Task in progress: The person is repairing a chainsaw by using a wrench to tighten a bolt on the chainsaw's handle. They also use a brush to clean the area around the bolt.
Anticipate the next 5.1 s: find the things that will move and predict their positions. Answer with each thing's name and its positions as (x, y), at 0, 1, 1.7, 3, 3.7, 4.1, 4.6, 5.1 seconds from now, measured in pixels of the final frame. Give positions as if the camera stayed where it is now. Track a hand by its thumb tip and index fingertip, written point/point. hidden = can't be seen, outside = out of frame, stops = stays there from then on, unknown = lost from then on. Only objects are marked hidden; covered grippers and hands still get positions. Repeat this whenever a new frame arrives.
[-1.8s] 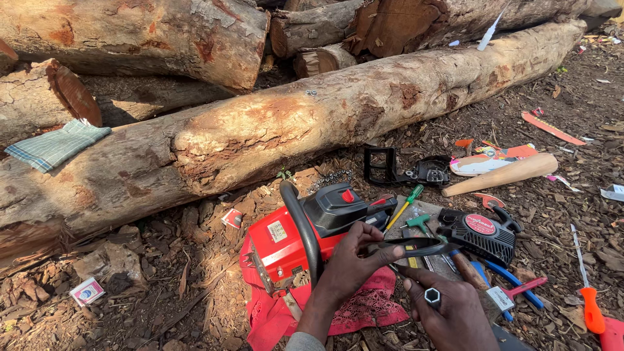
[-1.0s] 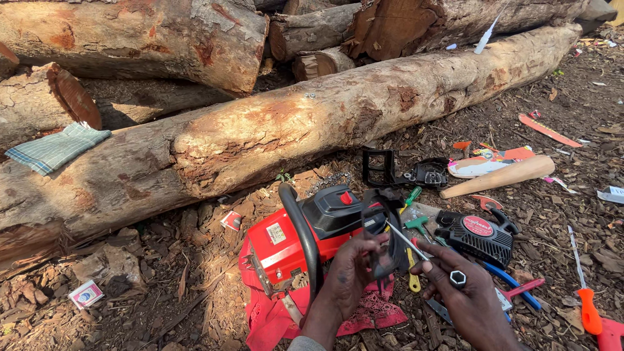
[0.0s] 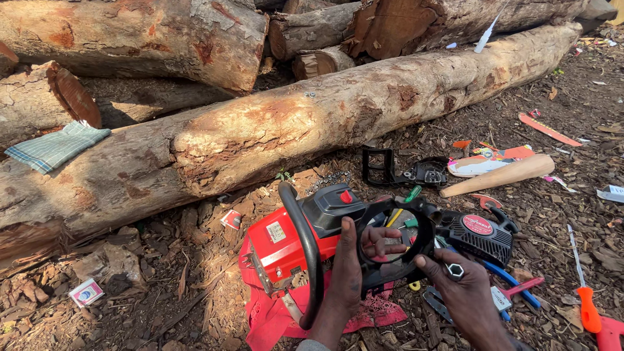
black plastic ring-shaped chainsaw cover: (392, 244) (354, 202) (366, 218) (384, 225) (379, 226) (369, 223) (365, 222) (363, 223)
metal T-shaped socket wrench with screwdriver tip: (444, 263) (370, 298) (364, 293) (378, 297) (369, 299) (398, 282) (391, 297) (403, 279)
left hand: (337, 221)/(376, 255) (341, 226)/(352, 186) (369, 241)/(352, 193) (386, 251)/(374, 204) (378, 251)/(368, 205) (338, 226)/(367, 208) (321, 218)/(369, 206) (318, 218)/(363, 207)
right hand: (422, 260)/(418, 260) (377, 315)/(369, 287) (374, 327)/(364, 284) (384, 333)/(377, 293) (382, 334)/(379, 296) (390, 293)/(385, 278) (390, 296)/(387, 284) (391, 290)/(387, 278)

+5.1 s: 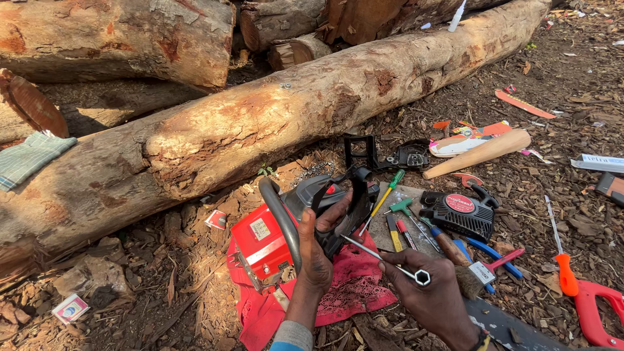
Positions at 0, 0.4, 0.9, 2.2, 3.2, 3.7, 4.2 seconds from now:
black plastic ring-shaped chainsaw cover: (348, 213) (346, 212) (346, 212) (342, 211) (335, 207) (342, 209) (347, 214)
metal T-shaped socket wrench with screwdriver tip: (392, 263) (376, 284) (389, 262) (376, 281) (377, 284) (383, 270) (384, 269)
left hand: (303, 211)/(348, 196) (299, 214)/(348, 198) (302, 220)/(343, 197) (304, 225)/(335, 197) (304, 230)/(328, 191) (313, 231)/(341, 196) (317, 231)/(340, 197)
right hand: (380, 276)/(376, 264) (373, 277)/(372, 271) (376, 269)/(376, 266) (370, 278)/(368, 276) (370, 281)/(367, 281) (373, 275)/(370, 264) (374, 279)/(372, 267)

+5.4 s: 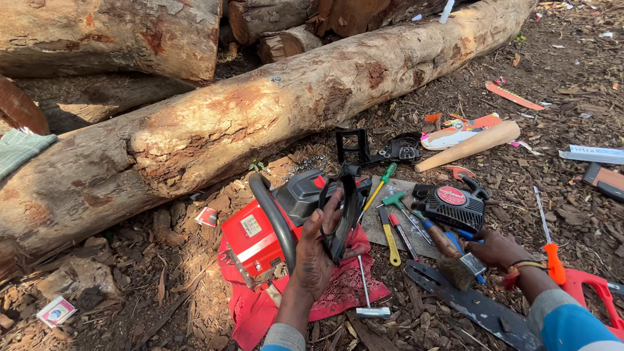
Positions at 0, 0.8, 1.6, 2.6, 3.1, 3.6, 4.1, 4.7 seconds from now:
black plastic ring-shaped chainsaw cover: (344, 213) (348, 220) (350, 227) (337, 211) (357, 224) (352, 217) (343, 214) (343, 219)
paintbrush with red handle: (473, 263) (438, 196) (365, 255) (377, 256) (393, 225) (383, 229) (367, 249) (343, 277)
left hand: (317, 212)/(340, 192) (323, 213)/(342, 198) (336, 232)/(353, 198) (320, 206)/(342, 195) (340, 211)/(359, 201) (329, 211)/(350, 196) (309, 208)/(342, 194) (314, 209)/(346, 200)
right hand: (461, 240)/(474, 231) (473, 187)/(474, 176) (390, 239)/(399, 236) (381, 249)/(392, 246) (400, 229)/(409, 226) (393, 237)/(399, 229) (388, 235)/(390, 231) (365, 263)/(361, 258)

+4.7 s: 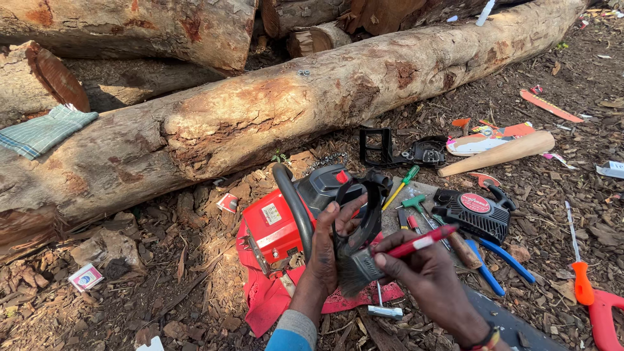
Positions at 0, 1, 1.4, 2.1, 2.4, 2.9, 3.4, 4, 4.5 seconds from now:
metal T-shaped socket wrench with screwdriver tip: (380, 295) (380, 295) (378, 292) (419, 250) (464, 219) (413, 262) (398, 270) (390, 291) (399, 270)
paintbrush with red handle: hidden (487, 263) (503, 272) stops
left hand: (333, 204)/(365, 199) (326, 200)/(370, 195) (317, 199)/(376, 200) (303, 197)/(369, 221) (305, 195)/(374, 200) (325, 200)/(368, 199) (339, 207)/(369, 205) (325, 211)/(364, 203) (325, 209)/(356, 213)
right hand: (379, 262)/(376, 256) (483, 244)/(505, 231) (397, 326)/(374, 299) (415, 266)/(411, 255) (456, 222)/(458, 203) (410, 262)/(409, 246) (400, 268)/(398, 253) (387, 280)/(386, 275) (393, 278)/(390, 264)

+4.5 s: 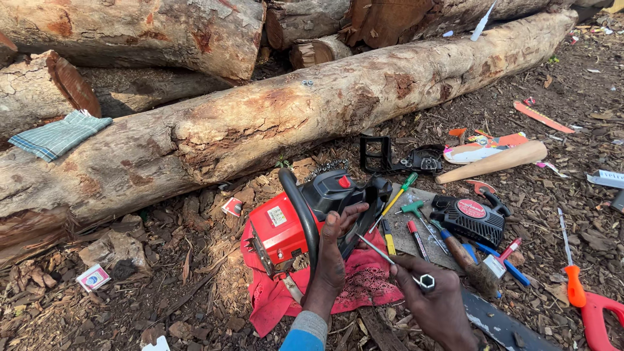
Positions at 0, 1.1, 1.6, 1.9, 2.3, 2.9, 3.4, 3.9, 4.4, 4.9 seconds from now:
metal T-shaped socket wrench with screwdriver tip: (400, 267) (380, 283) (380, 280) (388, 265) (398, 267) (399, 260) (398, 265) (399, 258) stops
left hand: (328, 212)/(357, 217) (325, 221)/(356, 203) (331, 223)/(353, 206) (324, 219)/(355, 208) (326, 218)/(357, 207) (326, 220)/(358, 208) stops
right hand: (393, 280)/(390, 267) (378, 286)/(377, 270) (377, 282)/(374, 266) (385, 270)/(383, 257) (393, 269)/(390, 261) (394, 265)/(391, 257) (392, 265)/(389, 259) (392, 267)/(389, 259) (396, 262)/(393, 257) (396, 261)/(394, 259)

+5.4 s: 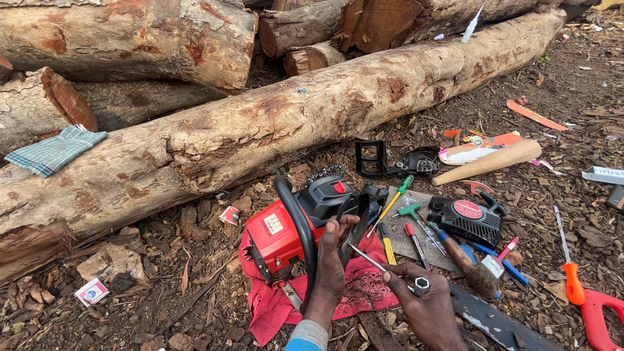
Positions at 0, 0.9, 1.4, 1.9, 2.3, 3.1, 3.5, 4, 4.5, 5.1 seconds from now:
black plastic ring-shaped chainsaw cover: (358, 224) (357, 222) (357, 224) (356, 224) (357, 223) (355, 223) (393, 243) (355, 220) stops
metal T-shaped socket wrench with screwdriver tip: (392, 274) (387, 282) (389, 277) (395, 265) (390, 277) (387, 281) (416, 259) (410, 259) (379, 291) (384, 291)
left hand: (330, 223)/(356, 222) (324, 223)/(353, 222) (323, 222)/(352, 221) (321, 224)/(351, 221) (322, 223)/(352, 222) (326, 222)/(352, 221) (403, 276)/(369, 235) (320, 219)/(350, 213) (319, 223)/(343, 202) (306, 220)/(346, 203)
right hand: (385, 276)/(383, 273) (384, 277)/(383, 273) (385, 277)/(384, 274) (387, 276)/(386, 270) (386, 276)/(384, 271) (384, 279)/(383, 275) (416, 259)/(416, 250) (411, 263)/(401, 251) (380, 294)/(377, 279) (378, 288)/(376, 288)

